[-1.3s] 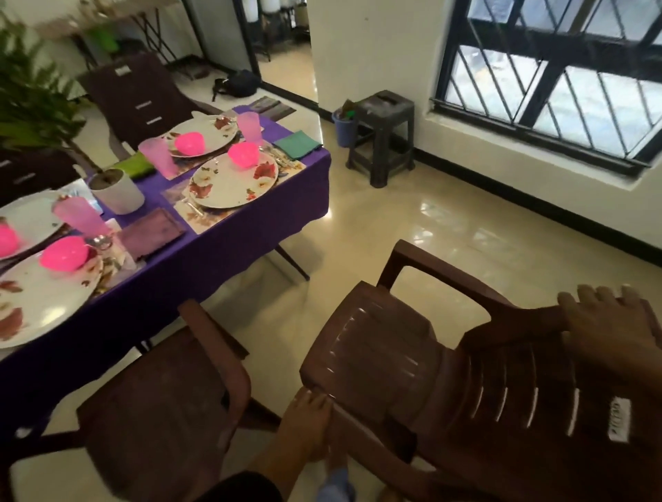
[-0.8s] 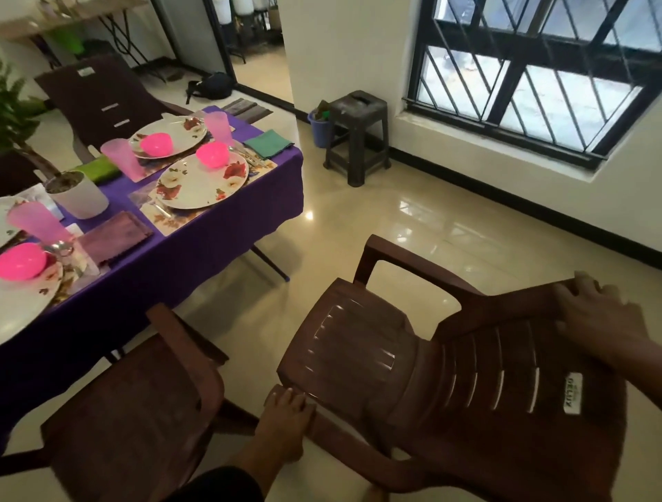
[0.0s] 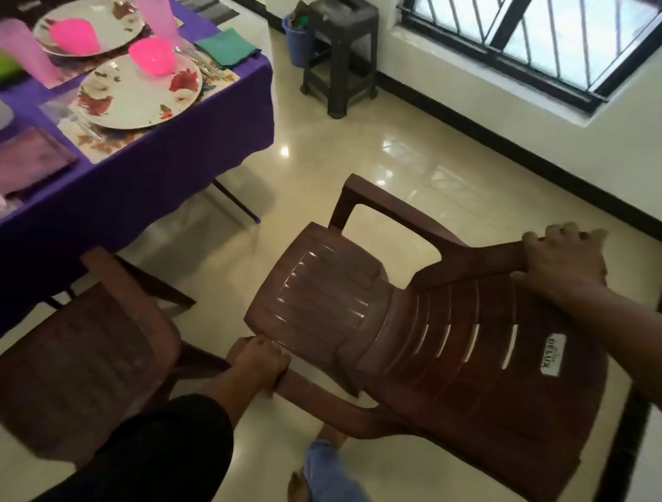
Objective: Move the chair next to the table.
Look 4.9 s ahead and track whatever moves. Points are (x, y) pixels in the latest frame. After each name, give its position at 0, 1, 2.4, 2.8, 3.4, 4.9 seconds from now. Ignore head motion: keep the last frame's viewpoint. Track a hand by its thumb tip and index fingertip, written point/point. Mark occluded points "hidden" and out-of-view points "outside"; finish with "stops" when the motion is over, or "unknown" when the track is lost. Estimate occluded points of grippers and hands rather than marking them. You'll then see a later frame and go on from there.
brown plastic armchair: (374, 326) (387, 305) (307, 244) (292, 240) (290, 227) (327, 226)
left hand: (270, 386)/(282, 357) (284, 405)/(287, 370) (219, 261)/(226, 251) unknown
right hand: (508, 277)/(535, 245) (517, 267)/(520, 238) (393, 197)/(417, 183) (375, 193)/(395, 176) (373, 185)/(383, 170) (426, 256)/(412, 260)

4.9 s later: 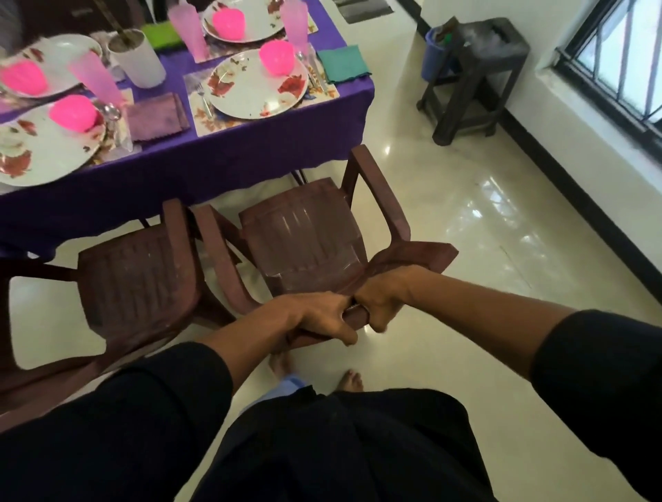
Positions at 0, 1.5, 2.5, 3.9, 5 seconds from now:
brown plastic armchair: (316, 257) (303, 240) (295, 235) (185, 269) (185, 269)
brown plastic armchair: (129, 305) (129, 305) (129, 305) (43, 331) outside
left hand: (355, 344)/(357, 324) (331, 337)/(348, 304) (326, 323)/(343, 295) outside (23, 323)/(33, 315)
right hand: (382, 327)/(373, 323) (360, 322)/(348, 313) (358, 307)/(349, 300) (106, 343)/(123, 344) (132, 282)/(143, 293)

